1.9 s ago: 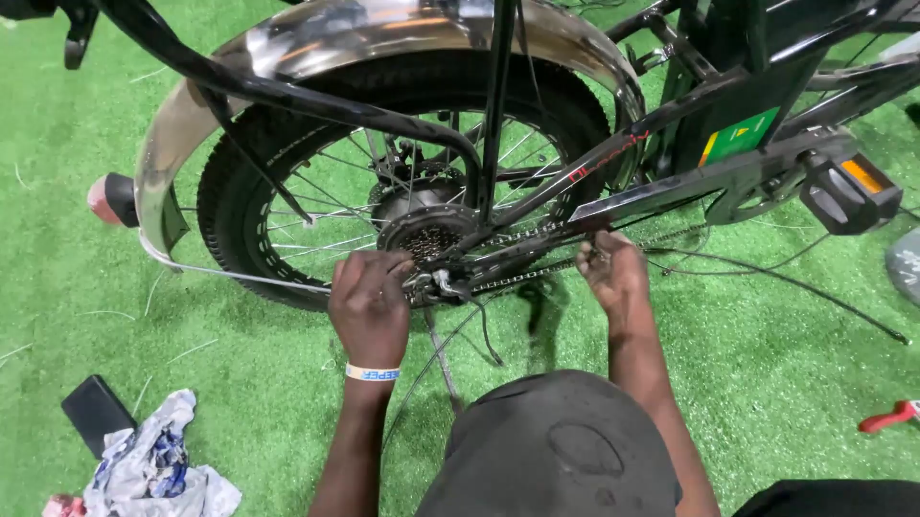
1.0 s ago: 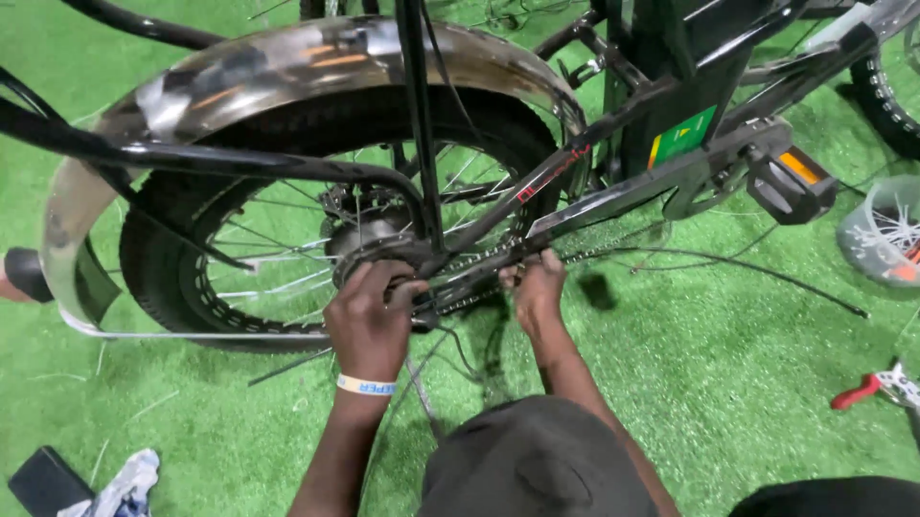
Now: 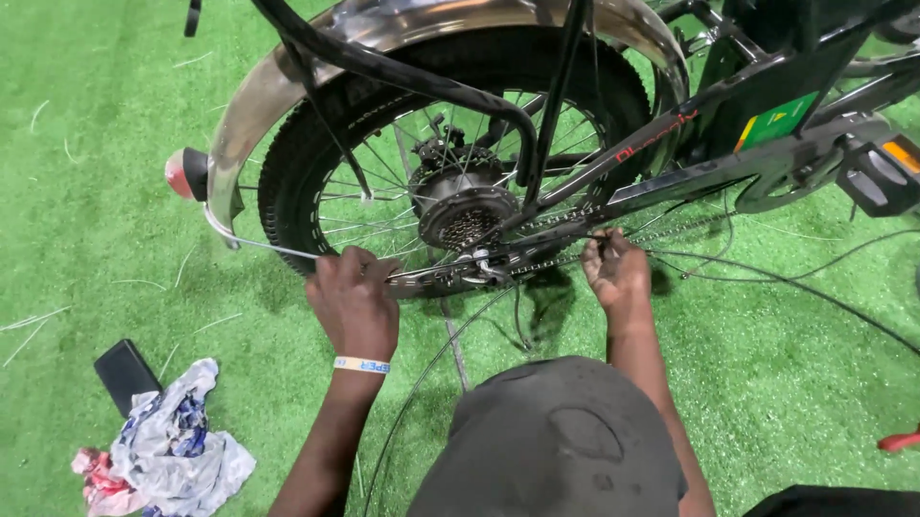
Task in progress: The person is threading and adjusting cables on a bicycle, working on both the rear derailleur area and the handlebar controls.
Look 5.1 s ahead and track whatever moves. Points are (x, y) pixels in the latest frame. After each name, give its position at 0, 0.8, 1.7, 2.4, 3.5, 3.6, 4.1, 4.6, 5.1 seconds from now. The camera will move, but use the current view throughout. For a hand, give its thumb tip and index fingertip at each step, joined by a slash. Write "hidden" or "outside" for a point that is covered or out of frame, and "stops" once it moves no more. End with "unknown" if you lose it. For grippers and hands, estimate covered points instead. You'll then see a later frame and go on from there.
black cable housing: (532, 250) (544, 255) (548, 257) (546, 257) (573, 249) (575, 242) (611, 210) hidden hidden
left hand: (382, 281)/(393, 269) (424, 301)/(428, 296) (441, 294)/(443, 286) (456, 292)/(447, 285) (388, 276)/(388, 266) (385, 280)/(385, 270) (317, 303)/(321, 301) unknown
right hand: (619, 238)/(614, 235) (639, 222)/(619, 230) (639, 216)/(617, 226) (632, 220)/(614, 229) (706, 235)/(691, 236) (703, 231)/(688, 234) (766, 260)/(750, 269) outside outside

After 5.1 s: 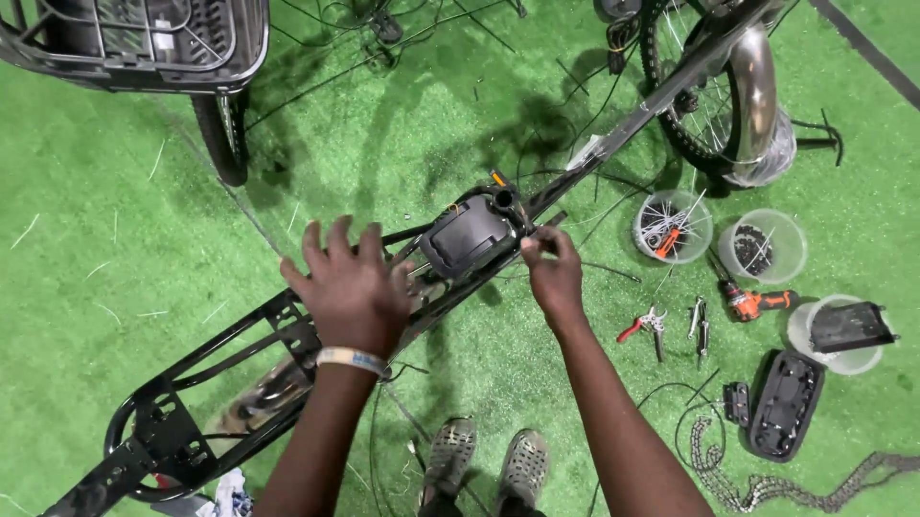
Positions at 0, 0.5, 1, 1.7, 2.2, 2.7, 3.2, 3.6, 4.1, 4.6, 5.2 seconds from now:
black electric bicycle with chrome fenders: (474, 244) (471, 254) (470, 264) (474, 255) (516, 234) (567, 178) (652, 84) (675, 48) outside outside outside
left hand: (410, 262)/(381, 235) (398, 288)/(367, 268) (396, 277)/(369, 250) (399, 272)/(374, 249) (377, 311)/(352, 278) unknown
right hand: (524, 239)/(538, 230) (484, 212)/(494, 189) (485, 200)/(496, 204) (489, 175)/(507, 201) (530, 147)/(531, 150) outside outside outside outside (751, 64)/(750, 47) (785, 1)/outside

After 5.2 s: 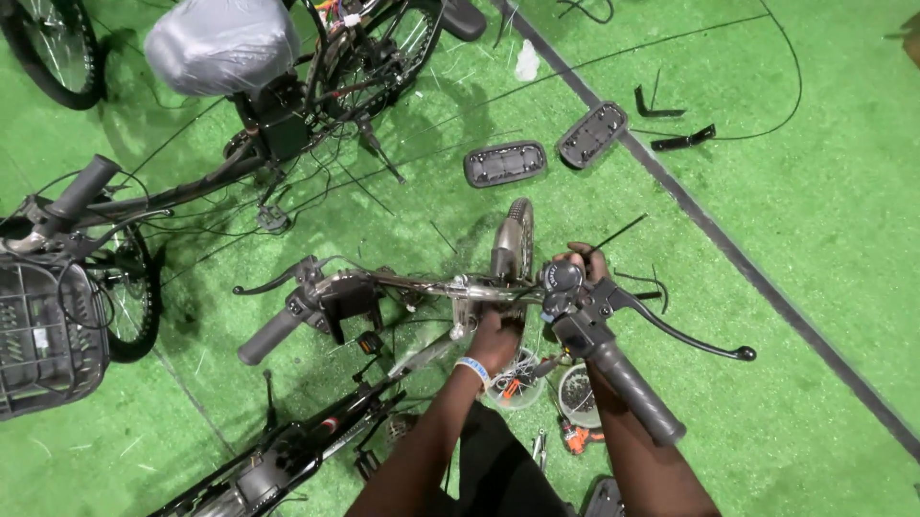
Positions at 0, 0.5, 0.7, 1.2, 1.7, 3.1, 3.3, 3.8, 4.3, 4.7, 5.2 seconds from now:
black electric bicycle with chrome fenders: (431, 352) (431, 352) (431, 352) (431, 352) (431, 352) (431, 352) (431, 352) (431, 352) (431, 352) (444, 335) (425, 340)
black cable housing: (611, 238) (630, 288) (634, 289) (637, 298) (541, 294) (481, 298) (484, 294) (470, 296) (457, 309) (485, 303) (495, 285)
left hand: (517, 329)/(510, 316) (527, 331)/(525, 303) (511, 319)/(498, 289) (454, 309)/(453, 299) (455, 296)/(458, 301) (446, 296)/(450, 296) (442, 295)/(448, 295) (446, 292)/(445, 293) (434, 298)/(434, 292) (453, 277)/(468, 265) (480, 266)/(499, 260)
right hand: (569, 260)/(567, 247) (548, 260)/(548, 252) (552, 272)/(556, 261) (573, 313)/(586, 301) (560, 342)/(581, 335) (488, 293)/(482, 303) (487, 295)/(480, 307) (487, 300)/(478, 309) (469, 312)/(469, 322) (495, 317)/(488, 323) (515, 299)/(504, 300)

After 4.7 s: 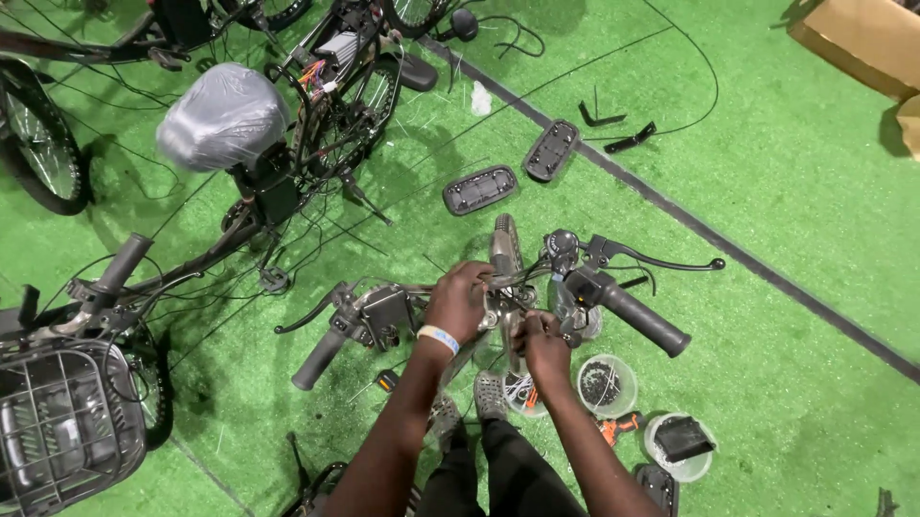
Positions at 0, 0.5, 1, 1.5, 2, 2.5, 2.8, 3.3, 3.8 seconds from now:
black cable housing: (510, 304) (515, 289) (507, 281) (496, 281) (472, 271) hidden hidden hidden hidden
thin steel inner cable: hidden hidden hidden (500, 287) (484, 191) (497, 206) (479, 180) (492, 169) (538, 136)
left hand: (478, 285)/(490, 271) (498, 273)/(514, 265) (500, 255)/(491, 253) (497, 276)/(504, 276) (467, 271)/(475, 265) (482, 278)/(485, 259) (434, 228)/(446, 229) (501, 73)/(521, 79) (445, 261)/(465, 270)
right hand: (521, 315)/(515, 324) (535, 298)/(525, 301) (519, 306)/(532, 299) (504, 295)/(501, 279) (479, 195)/(503, 200) (503, 197)/(505, 206) (511, 202)/(512, 185) (446, 247)/(436, 259) (776, 104)/(681, 7)

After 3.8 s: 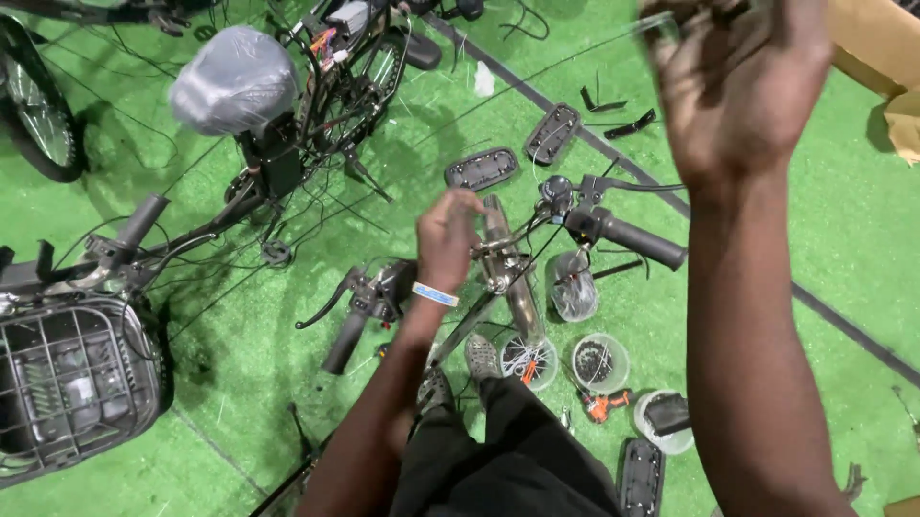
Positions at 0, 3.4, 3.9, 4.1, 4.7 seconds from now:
thin steel inner cable: (568, 60) hidden (501, 168) stops
left hand: (468, 193)/(485, 205) (475, 210)/(484, 236) (467, 210)/(480, 236) (466, 210)/(476, 235) (467, 212)/(472, 221)

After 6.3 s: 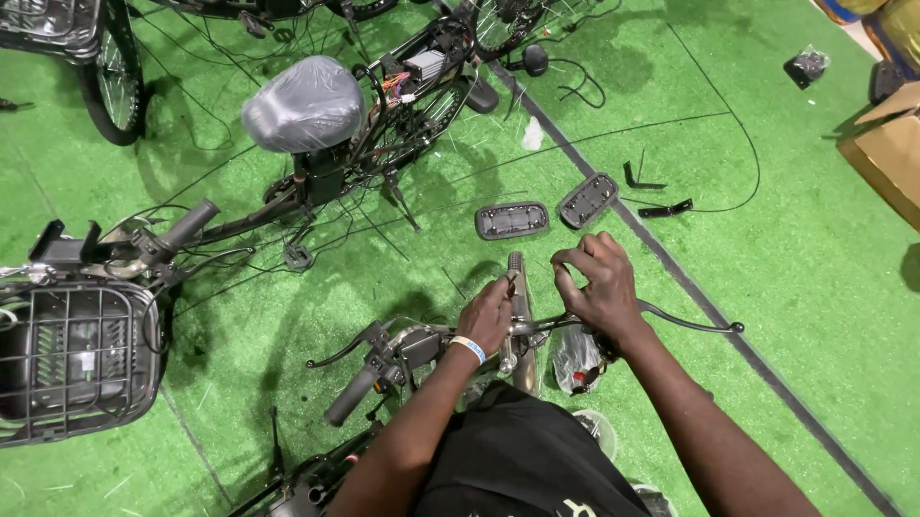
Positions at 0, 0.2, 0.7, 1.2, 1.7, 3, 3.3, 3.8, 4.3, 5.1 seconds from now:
thin steel inner cable: (549, 263) (545, 263) (545, 263) (544, 262) (538, 271) (524, 261) (517, 273) (525, 262) (558, 232) (555, 235)
right hand: (560, 262)/(557, 265) (556, 262)/(554, 266) (557, 262)/(554, 265) (556, 262)/(553, 266) (550, 272)/(547, 274) (532, 259)/(532, 254) (524, 274)/(525, 266) (531, 264)/(538, 257) (559, 235)/(564, 237) (559, 240)/(561, 235)

